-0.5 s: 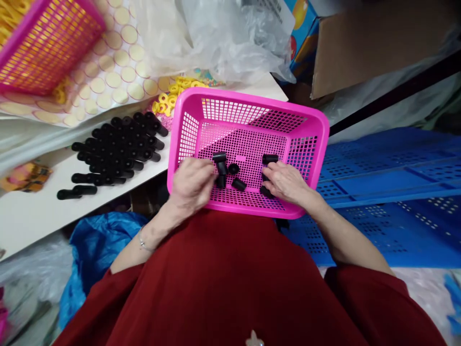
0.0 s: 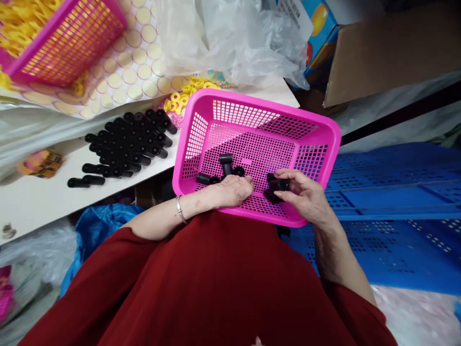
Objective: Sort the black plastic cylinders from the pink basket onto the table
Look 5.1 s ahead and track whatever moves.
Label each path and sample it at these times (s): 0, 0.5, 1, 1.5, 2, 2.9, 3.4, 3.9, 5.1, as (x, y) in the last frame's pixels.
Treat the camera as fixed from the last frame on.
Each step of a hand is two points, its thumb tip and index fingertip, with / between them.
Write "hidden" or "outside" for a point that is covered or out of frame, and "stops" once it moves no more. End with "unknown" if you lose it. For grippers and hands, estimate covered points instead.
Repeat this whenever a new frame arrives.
black plastic cylinder: (249, 186) (257, 184) (261, 183) (252, 164) (252, 173) (230, 185) (232, 185) (235, 187) hidden
black plastic cylinder: (280, 185) (278, 189) (277, 185) (268, 188) (285, 179) (285, 162) (287, 162) (287, 162) hidden
black plastic cylinder: hidden hidden hidden hidden hidden (281, 192) (282, 189) (284, 185) (251, 190)
left hand: (238, 192)/(246, 194) (260, 194)/(261, 188) (258, 196)/(268, 179) (261, 169)/(257, 160) (259, 172)/(254, 170) (234, 193)/(240, 179) (238, 193)/(241, 180) (241, 197)/(245, 182) (181, 157)/(172, 152)
right hand: (275, 192)/(278, 179) (270, 195)/(270, 184) (268, 192)/(275, 177) (273, 188)/(267, 178) (280, 181)/(287, 170) (284, 169)/(278, 157) (280, 193)/(278, 193) (280, 187)/(274, 183) (248, 181)/(244, 179)

